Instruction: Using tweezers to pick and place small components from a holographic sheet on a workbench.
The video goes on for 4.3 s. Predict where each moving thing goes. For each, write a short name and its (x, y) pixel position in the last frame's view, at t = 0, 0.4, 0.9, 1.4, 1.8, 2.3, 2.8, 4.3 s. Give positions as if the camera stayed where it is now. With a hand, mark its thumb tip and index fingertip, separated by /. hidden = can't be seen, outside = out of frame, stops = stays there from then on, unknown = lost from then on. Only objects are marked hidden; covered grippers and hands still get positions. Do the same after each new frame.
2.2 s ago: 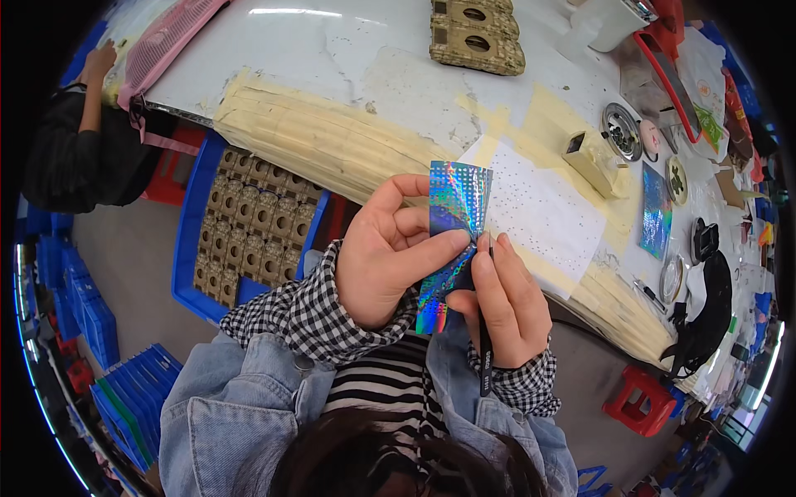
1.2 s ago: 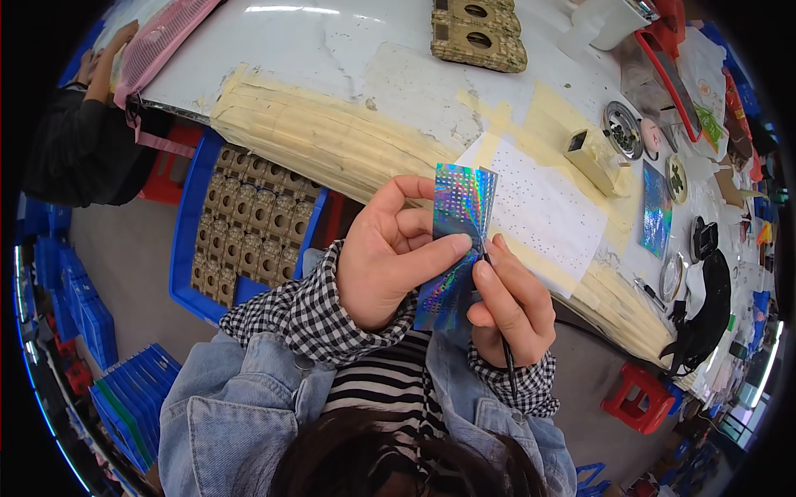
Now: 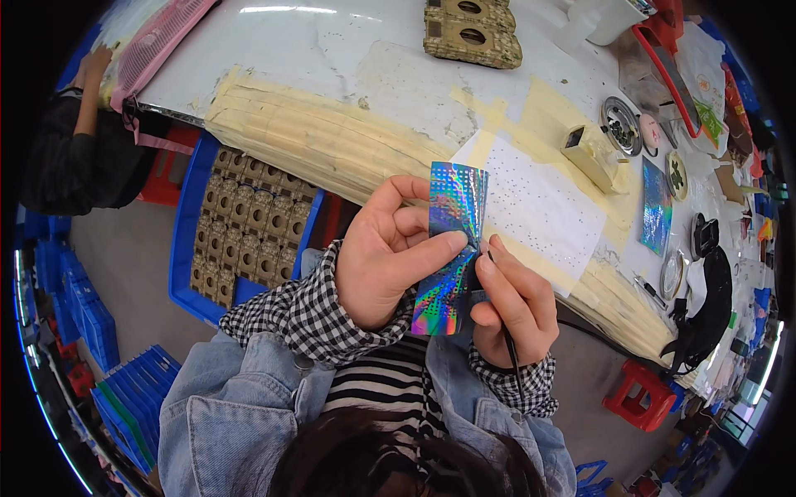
blue holographic sheet: (453, 245) (454, 245) (456, 244) (459, 243) (412, 199) (406, 196) (425, 220) (442, 239)
black tweezers: (504, 326) (502, 326) (506, 326) (524, 318) (535, 293) (537, 278) (576, 284) (499, 321)
left hand: (451, 240)/(442, 192) (454, 238)/(442, 193) (457, 239)/(441, 194) (450, 233)/(437, 192) (390, 189)/(377, 147) (383, 190)/(370, 148) (408, 214)/(393, 165) (437, 233)/(419, 186)
right hand: (462, 316)/(480, 262) (457, 314)/(475, 263) (463, 315)/(480, 262) (490, 311)/(500, 255) (501, 259)/(525, 223) (522, 242)/(522, 219) (545, 246)/(555, 221) (461, 296)/(479, 258)

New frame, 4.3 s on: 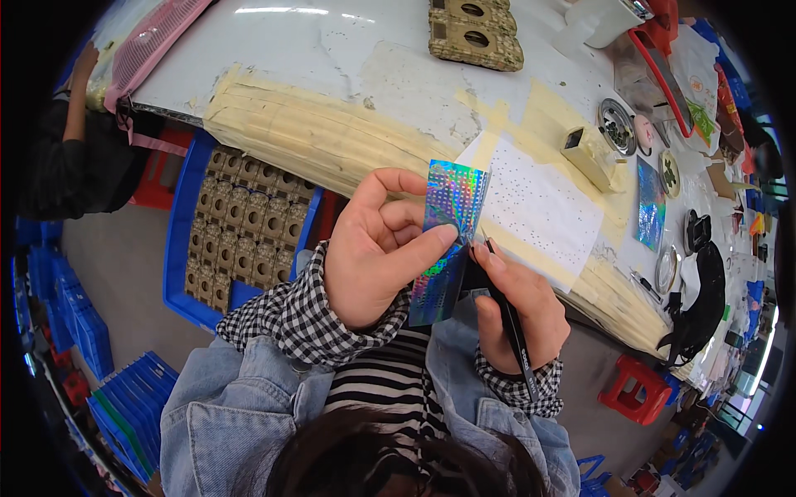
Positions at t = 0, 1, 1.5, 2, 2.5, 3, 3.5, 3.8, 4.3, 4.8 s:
blue holographic sheet: (449, 239) (451, 244) (446, 247) (450, 239) (417, 203) (418, 203) (441, 226) (454, 244) (483, 256) (471, 254)
black tweezers: (507, 317) (480, 320) (490, 325) (517, 318) (532, 283) (531, 281) (574, 309) (523, 341) (553, 318) (518, 354)
left hand: (445, 232)/(425, 186) (441, 230)/(425, 194) (438, 234)/(426, 196) (427, 221)/(411, 186) (384, 190)/(366, 152) (388, 191)/(370, 154) (416, 214)/(408, 178) (436, 229)/(438, 198) (458, 266)/(455, 228) (461, 265)/(460, 240)
right hand: (469, 294)/(488, 256) (446, 297)/(455, 271) (450, 302)/(462, 271) (476, 290)/(492, 262) (507, 252)/(521, 225) (518, 247)/(525, 236) (541, 277)/(553, 264) (494, 341)/(509, 302) (515, 284)/(550, 291) (474, 373)/(510, 311)

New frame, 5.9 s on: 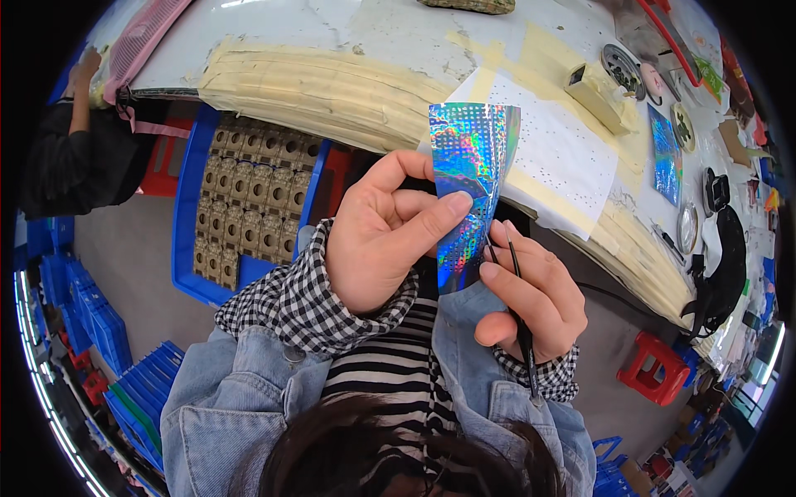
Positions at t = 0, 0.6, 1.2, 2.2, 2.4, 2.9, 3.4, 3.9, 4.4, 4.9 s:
blue holographic sheet: (470, 195) (467, 195) (468, 195) (466, 190) (468, 187) (474, 149) (475, 146) (473, 150) stops
black tweezers: (517, 313) (516, 312) (517, 311) (519, 306) (523, 303) (538, 277) (538, 262) (539, 266) (540, 272) (546, 273)
left hand: (455, 201)/(451, 178) (452, 200)/(451, 176) (451, 196)/(452, 176) (447, 195)/(454, 170) (450, 191)/(456, 170) (469, 191)/(453, 130) (473, 172)/(451, 125) (474, 176)/(452, 127) stops
right hand: (460, 338)/(488, 266) (457, 333)/(483, 262) (461, 339)/(483, 263) (463, 332)/(485, 256) (468, 335)/(488, 254) (480, 329)/(516, 216) (489, 234)/(523, 198) (496, 232)/(523, 202) (497, 231)/(522, 206) (500, 232)/(527, 213)

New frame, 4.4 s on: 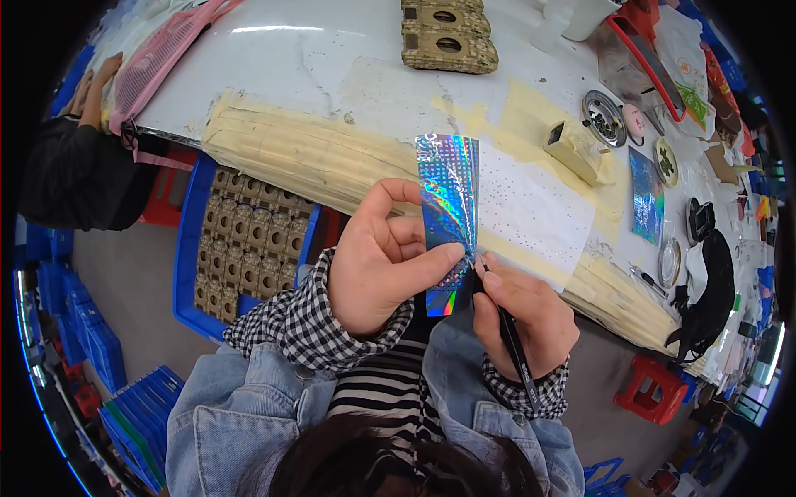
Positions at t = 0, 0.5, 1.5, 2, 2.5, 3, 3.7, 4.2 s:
right hand: (472, 293)/(492, 276) (476, 294)/(497, 281) (475, 295)/(491, 280) (469, 300)/(492, 284) (465, 305)/(482, 279) (465, 304)/(479, 276) (462, 304)/(475, 281) (468, 300)/(481, 276)

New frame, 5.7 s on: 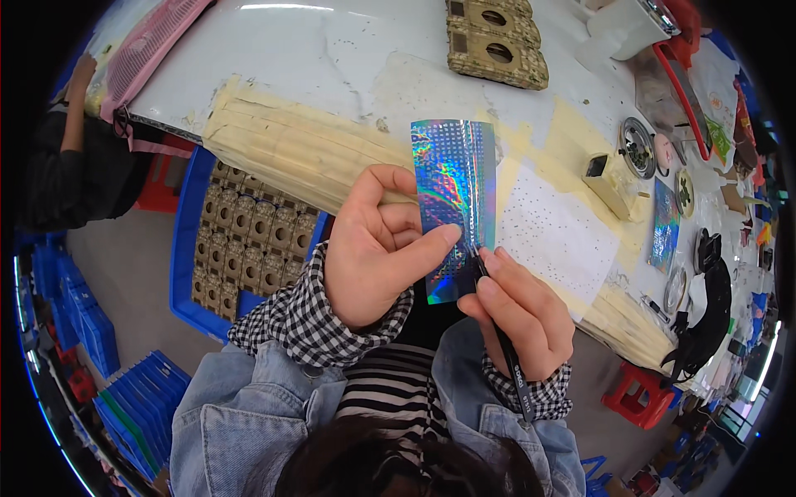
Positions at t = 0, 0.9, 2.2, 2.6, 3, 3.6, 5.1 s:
blue holographic sheet: (456, 209) (458, 210) (460, 206) (482, 237) (487, 249) (477, 248) (481, 253)
black tweezers: (504, 335) (504, 338) (575, 333) (528, 364) (532, 369) (532, 365) (537, 375)
left hand: (449, 230)/(423, 186) (448, 230)/(423, 188) (454, 233)/(456, 198) (469, 266)/(485, 237) (470, 276)/(460, 223) (466, 273)/(453, 221) (473, 265)/(460, 223)
right hand: (457, 302)/(481, 278) (458, 300)/(481, 280) (536, 295)/(566, 290) (475, 338)/(506, 310) (479, 338)/(511, 313) (475, 337)/(510, 305) (481, 355)/(519, 312)

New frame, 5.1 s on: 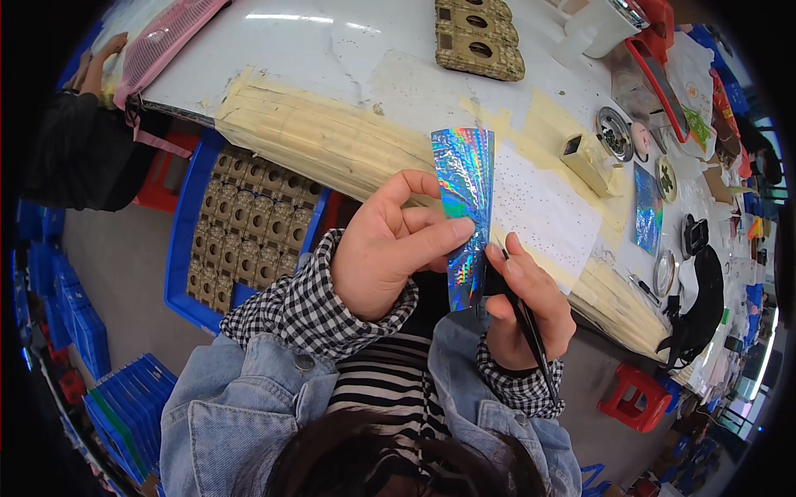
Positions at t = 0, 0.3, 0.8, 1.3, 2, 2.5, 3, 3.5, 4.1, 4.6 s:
blue holographic sheet: (466, 216) (463, 215) (465, 216) (463, 216) (462, 221) (466, 217) (465, 220) (464, 220) (462, 220) (470, 197)
black tweezers: (527, 326) (523, 324) (526, 326) (526, 325) (524, 324) (493, 330) (495, 332) (498, 336) (502, 336) (516, 337)

